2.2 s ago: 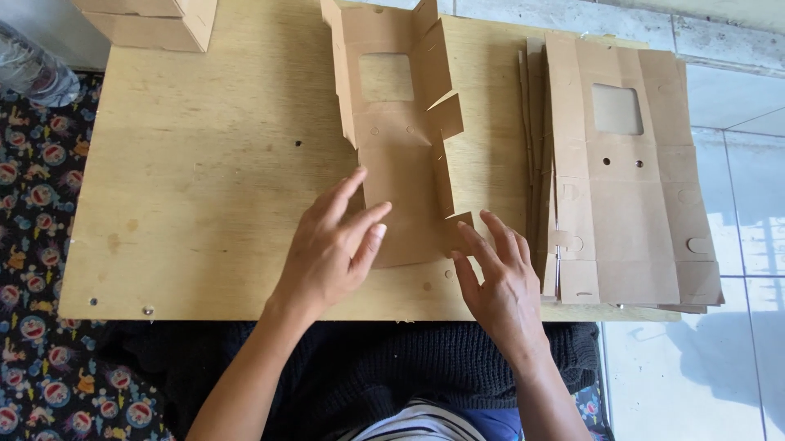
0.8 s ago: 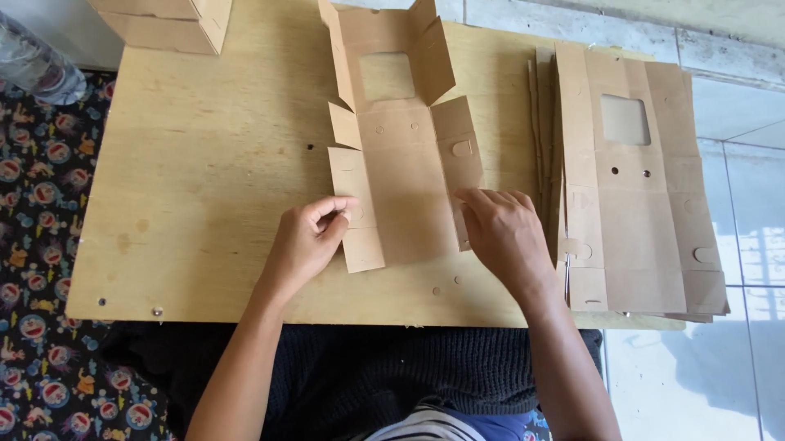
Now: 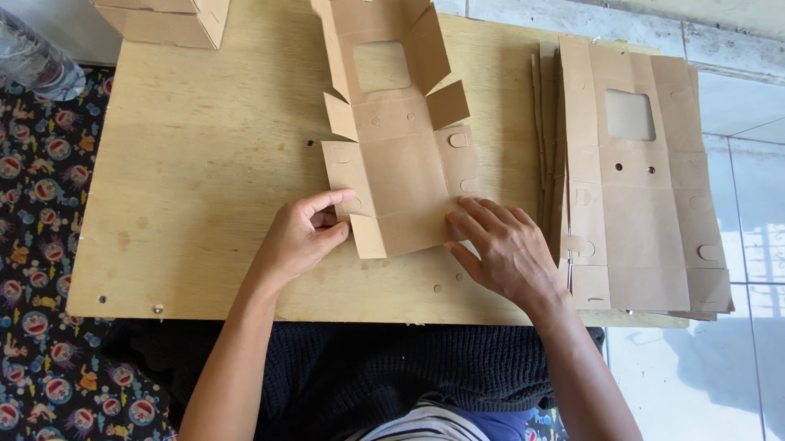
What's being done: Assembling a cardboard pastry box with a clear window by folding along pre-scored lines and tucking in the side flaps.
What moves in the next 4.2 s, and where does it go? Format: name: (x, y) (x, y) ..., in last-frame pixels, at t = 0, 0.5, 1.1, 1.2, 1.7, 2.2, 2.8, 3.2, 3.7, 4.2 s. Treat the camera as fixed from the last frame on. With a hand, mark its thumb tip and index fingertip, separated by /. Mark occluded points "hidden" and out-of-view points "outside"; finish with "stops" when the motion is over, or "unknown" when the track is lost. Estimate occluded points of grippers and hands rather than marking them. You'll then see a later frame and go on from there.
brown cardboard pastry box with window: (396, 130) (387, 129) (384, 128) (385, 128) (385, 125) (385, 121) (377, 120) (380, 116) (388, 120) (394, 123)
left hand: (344, 232)/(352, 191) (343, 226)/(354, 206) (359, 220)/(346, 193) (361, 222)/(347, 192) (361, 210)/(346, 180) (371, 200)/(362, 197) (372, 195)/(352, 184) (375, 194)/(358, 185) (375, 198)/(367, 192) (374, 193)/(382, 189)
right hand: (448, 241)/(448, 214) (441, 220)/(447, 218) (402, 224)/(428, 203) (387, 225)/(413, 209) (379, 205)/(391, 209) (381, 212)/(396, 209) (381, 209)/(380, 210) (392, 205)/(384, 204) (398, 202)/(381, 195) (398, 200)/(382, 198)

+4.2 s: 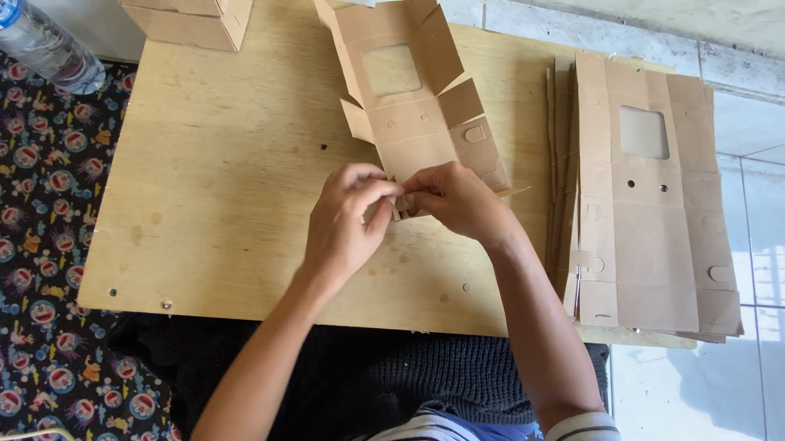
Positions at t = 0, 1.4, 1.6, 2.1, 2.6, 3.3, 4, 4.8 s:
brown cardboard pastry box with window: (411, 127) (414, 129) (411, 127) (405, 130) (399, 136) (395, 138) (388, 139) (383, 136)
left hand: (388, 195)/(396, 192) (403, 201)/(402, 214) (393, 201)/(393, 211) (465, 222)/(465, 201) (468, 211)/(470, 207) (463, 190)/(458, 177) (434, 185)/(434, 188) (441, 215)/(431, 178)
right hand: (411, 203)/(396, 200) (418, 201)/(425, 183) (492, 140)/(494, 130) (500, 169)/(494, 166) (486, 190)/(477, 179) (479, 200)/(478, 189) (458, 202)/(463, 189) (447, 203)/(466, 194)

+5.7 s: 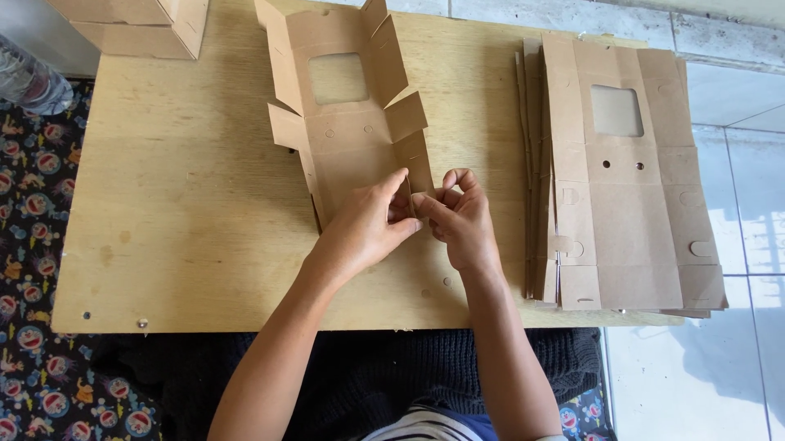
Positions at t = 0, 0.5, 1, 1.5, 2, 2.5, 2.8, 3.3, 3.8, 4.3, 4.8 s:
left hand: (413, 227)/(405, 173) (416, 228)/(410, 192) (416, 223)/(412, 195) (417, 222)/(411, 194) (418, 221)/(413, 194) (415, 217)/(412, 194) (416, 218)/(414, 193) (418, 222)/(413, 190) (417, 217)/(414, 188) (409, 204)/(423, 190) (411, 207)/(414, 192)
right hand: (418, 197)/(447, 183) (421, 195)/(449, 184) (422, 205)/(449, 185) (425, 203)/(438, 181) (425, 200)/(446, 177) (425, 202)/(450, 180) (426, 200)/(448, 179) (441, 198)/(434, 187) (440, 195)/(440, 186) (438, 194)/(441, 182) (429, 200)/(435, 189)

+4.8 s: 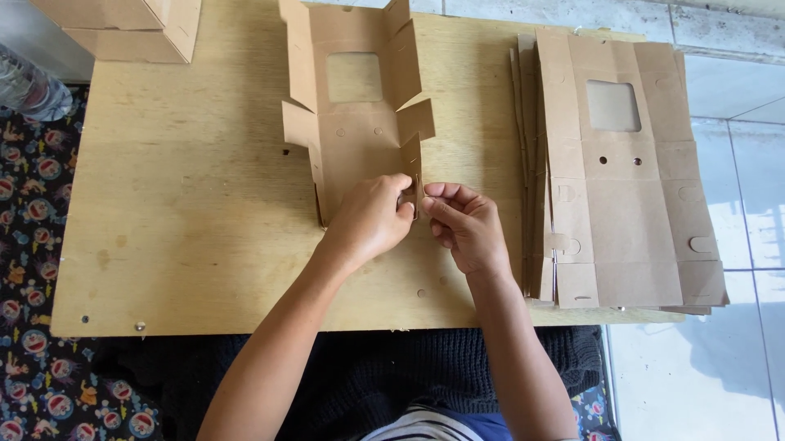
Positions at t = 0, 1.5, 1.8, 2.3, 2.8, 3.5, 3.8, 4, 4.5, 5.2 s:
brown cardboard pastry box with window: (358, 134) (352, 138) (350, 152) (321, 154) (326, 150) (346, 156) (359, 154) (369, 156) (382, 164) (380, 161)
left hand: (408, 210)/(410, 195) (396, 179)/(408, 180) (301, 160)/(308, 153) (310, 211)/(312, 204) (320, 203)/(319, 186) (326, 208)/(305, 168) (341, 202)/(339, 203) (340, 202)/(344, 203) (328, 202)/(343, 205) (331, 201)/(340, 212)
right hand: (425, 203)/(431, 191) (426, 196)/(435, 206) (443, 194)/(452, 204) (320, 147)/(304, 140) (267, 157)/(279, 161) (326, 141)/(308, 141) (359, 152)/(340, 133) (371, 177)/(361, 150) (361, 214)/(355, 188) (363, 212)/(358, 189)

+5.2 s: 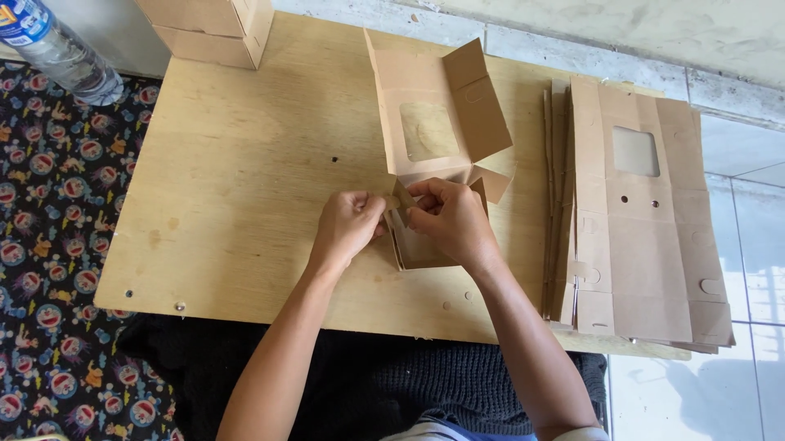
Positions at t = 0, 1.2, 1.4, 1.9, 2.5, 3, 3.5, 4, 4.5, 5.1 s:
left hand: (380, 205)/(387, 216) (394, 197)/(391, 209) (393, 195)/(390, 207) (383, 192)/(380, 219) (386, 195)/(384, 199) (380, 192)/(394, 191) (376, 189)/(382, 202) (374, 194)/(390, 200) (489, 162)/(499, 162) (471, 150)/(473, 161)
right hand: (413, 218)/(408, 196) (409, 213)/(407, 196) (418, 196)/(403, 193) (400, 194)/(402, 193) (402, 190)/(399, 200) (402, 191)/(398, 207) (413, 204)/(406, 197) (497, 176)/(496, 177) (488, 197)/(486, 194) (487, 201)/(483, 202)

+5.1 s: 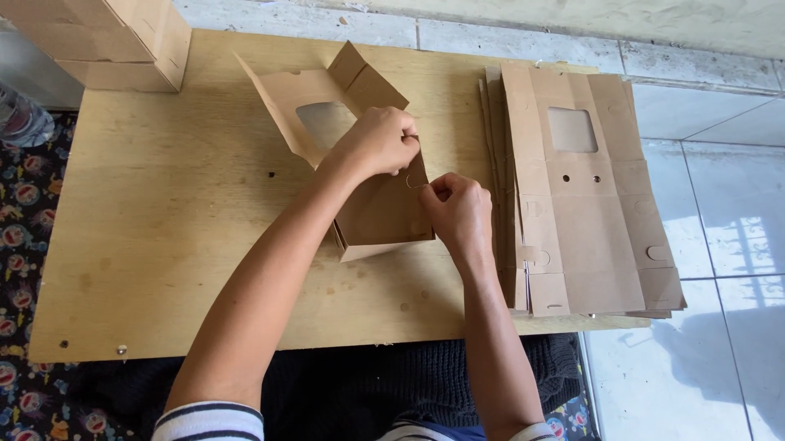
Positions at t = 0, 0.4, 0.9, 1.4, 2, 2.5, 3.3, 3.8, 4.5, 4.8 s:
brown cardboard pastry box with window: (358, 169) (341, 170) (345, 184) (356, 168) (358, 166) (358, 164) (370, 160) stops
left hand: (403, 147)/(408, 158) (383, 141)/(385, 156) (395, 187)/(392, 197) (383, 199)/(385, 185) (389, 201)/(392, 177) (387, 188)/(394, 174) (392, 184)/(396, 186) (404, 179)/(406, 182) (394, 192)/(390, 194) (374, 164)/(394, 154)
right hand: (428, 195)/(426, 197) (427, 193)/(424, 198) (415, 187)/(417, 188) (402, 185)/(401, 191) (403, 181)/(406, 190) (404, 176)/(411, 181) (416, 180)/(412, 178) (414, 189)/(411, 179) (415, 181)/(420, 190) (420, 180)/(429, 194)

